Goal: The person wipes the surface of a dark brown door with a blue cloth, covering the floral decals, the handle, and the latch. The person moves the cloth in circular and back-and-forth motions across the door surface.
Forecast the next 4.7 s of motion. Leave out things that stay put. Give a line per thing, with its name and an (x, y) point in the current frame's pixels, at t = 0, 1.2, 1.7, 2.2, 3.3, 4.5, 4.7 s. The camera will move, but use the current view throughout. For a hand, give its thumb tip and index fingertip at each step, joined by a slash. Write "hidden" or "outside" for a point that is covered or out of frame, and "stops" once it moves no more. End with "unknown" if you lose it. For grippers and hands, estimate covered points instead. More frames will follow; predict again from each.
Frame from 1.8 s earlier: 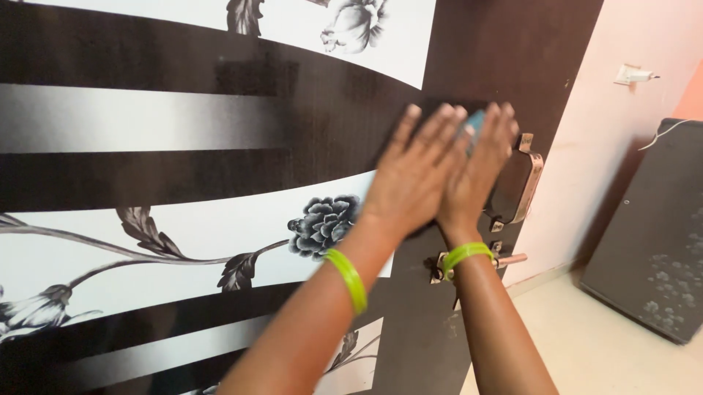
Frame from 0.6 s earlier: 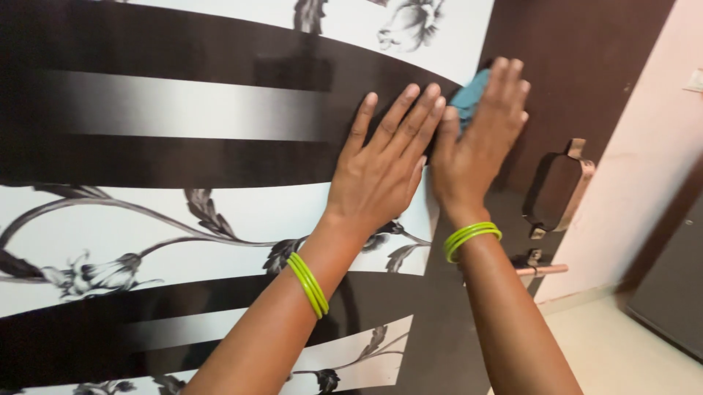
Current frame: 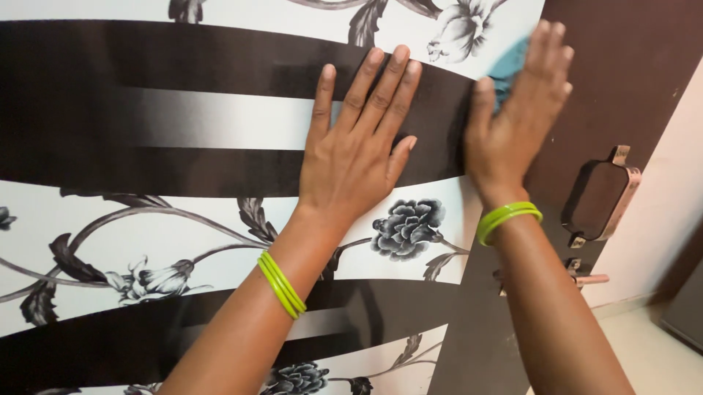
blue cloth: (514, 75) (501, 114) (343, 114) (469, 61) (335, 82) (303, 185) (357, 72)
left hand: (417, 138)/(415, 64) (341, 129)/(316, 40) (351, 150)/(311, 41) (353, 146)/(316, 40) (348, 144)/(273, 32) (162, 133)/outside (162, 130)/outside
right hand: (483, 76)/(542, 26) (472, 123)/(518, 73) (320, 147)/(326, 87) (437, 62)/(492, 16) (295, 112)/(300, 44) (283, 215)/(274, 159) (335, 101)/(352, 32)

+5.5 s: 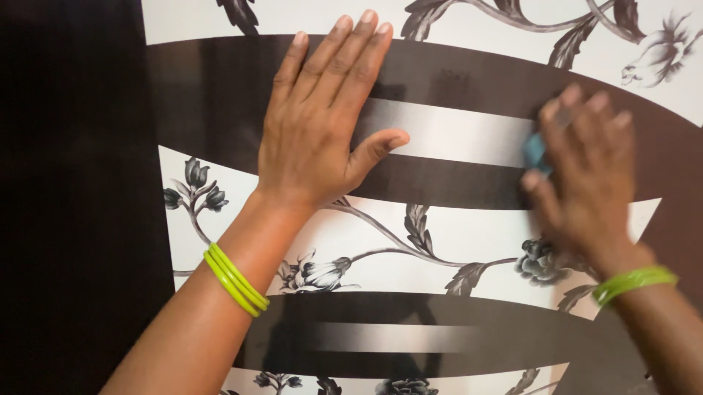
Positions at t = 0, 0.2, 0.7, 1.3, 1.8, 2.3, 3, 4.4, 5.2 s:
blue cloth: (555, 145) (541, 26) (413, 69) outside (401, 77) (548, 65) (455, 89) (392, 111) (671, 96)
left hand: (413, 140)/(384, 29) (413, 149)/(377, 27) (399, 139)/(343, 16) (409, 138)/(366, 20) (407, 135)/(363, 18) (377, 106)/(386, 45) (405, 124)/(378, 37) (404, 134)/(360, 31) (404, 127)/(369, 28)
right hand: (522, 171)/(544, 106) (504, 51)/outside (389, 107)/(398, 30) (695, 135)/outside (344, 117)/(368, 45) (516, 89)/(554, 17) (416, 117)/(452, 48) (352, 158)/(356, 92) (634, 103)/outside

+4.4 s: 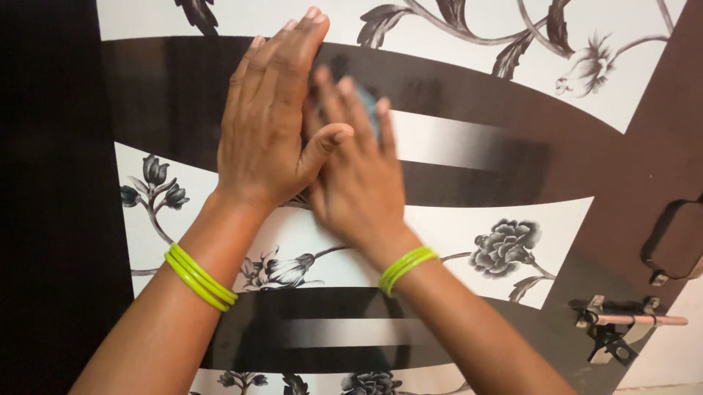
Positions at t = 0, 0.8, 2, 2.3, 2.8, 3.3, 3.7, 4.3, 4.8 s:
blue cloth: (351, 110) (604, 101) (616, 120) (381, 48) (440, 117) (552, 96) (343, 82) (349, 117) (407, 110)
left hand: (357, 133)/(314, 30) (358, 126)/(322, 27) (352, 128)/(308, 28) (352, 129)/(303, 23) (344, 124)/(296, 24) (353, 126)/(309, 22) (354, 151)/(302, 27) (339, 128)/(379, 90) (406, 146)/(426, 79)
right hand: (312, 155)/(314, 91) (573, 106)/(632, 68) (593, 121)/(651, 87) (353, 82)/(379, 12) (412, 144)/(428, 79) (519, 104)/(575, 56) (288, 124)/(316, 29) (435, 110)/(448, 45) (448, 104)/(455, 47)

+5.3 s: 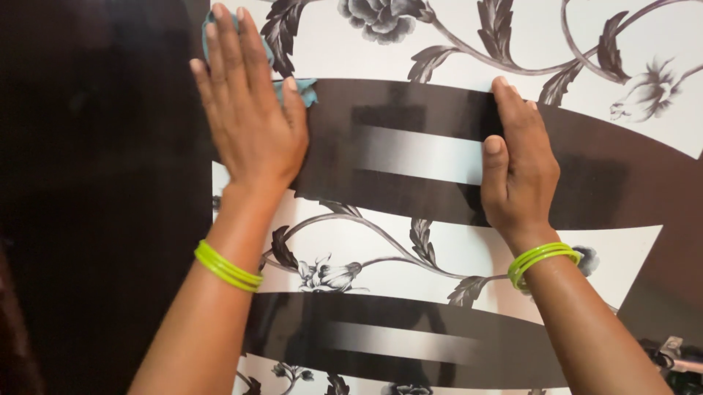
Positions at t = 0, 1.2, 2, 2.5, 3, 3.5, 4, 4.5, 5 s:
blue cloth: (253, 64) (162, 122) (409, 156) (166, 144) (376, 163) (256, 180) (348, 95) (418, 107) (171, 101)
left hand: (290, 79)/(239, 11) (198, 124)/(126, 76) (435, 189)/(440, 125) (208, 149)/(145, 100) (419, 190)/(396, 129) (297, 207)/(258, 151) (391, 122)/(354, 55) (446, 141)/(445, 71) (215, 105)/(145, 50)
right hand: (493, 133)/(498, 83) (503, 118)/(495, 92) (518, 128)/(501, 95) (518, 129)/(507, 100) (515, 132)/(503, 99) (515, 132)/(509, 102) (520, 129)/(507, 102) (527, 130)/(515, 102) (531, 129)/(516, 98)

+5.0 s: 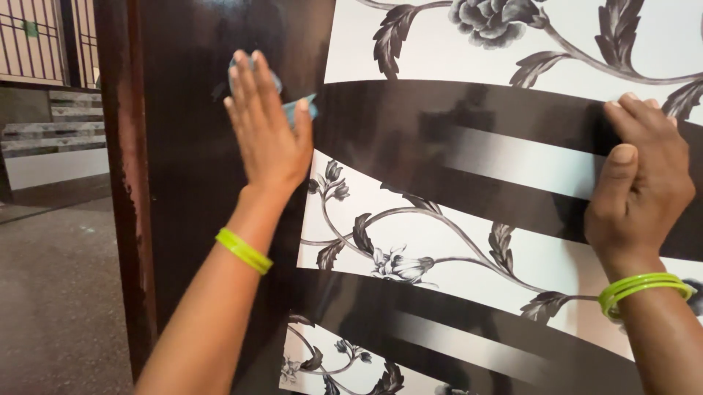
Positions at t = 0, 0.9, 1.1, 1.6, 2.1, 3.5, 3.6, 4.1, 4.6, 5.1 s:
blue cloth: (270, 94) (466, 94) (321, 110) (441, 143) (419, 173) (375, 98) (429, 88) (427, 84) (434, 138) (437, 186)
left hand: (304, 99)/(256, 51) (493, 128)/(479, 53) (355, 125)/(318, 69) (485, 169)/(460, 104) (453, 209)/(439, 145) (423, 107)/(374, 50) (473, 110)/(432, 46) (467, 108)/(446, 35) (466, 176)/(467, 105) (466, 225)/(481, 160)
right hand: (623, 140)/(609, 107) (647, 153)/(642, 103) (655, 162)/(644, 106) (645, 154)/(637, 109) (648, 159)/(640, 112) (573, 154)/(603, 97) (564, 157)/(604, 93) (551, 170)/(566, 111) stops

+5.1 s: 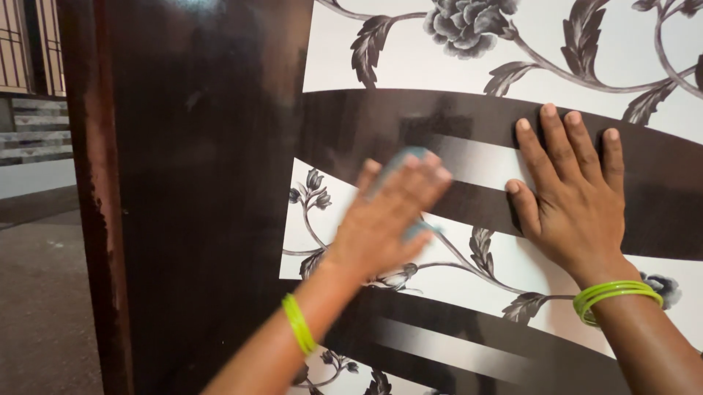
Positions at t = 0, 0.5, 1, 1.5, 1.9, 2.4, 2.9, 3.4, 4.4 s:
blue cloth: (406, 193) (468, 170) (466, 96) (376, 70) (409, 180) (473, 157) (414, 77) (328, 119) (239, 109)
left hand: (435, 230)/(446, 168) (493, 214)/(503, 145) (497, 133)/(498, 57) (416, 92)/(392, 18) (437, 221)/(452, 160) (496, 204)/(511, 135) (459, 105)/(440, 26) (366, 147)/(341, 81) (283, 119)/(236, 67)

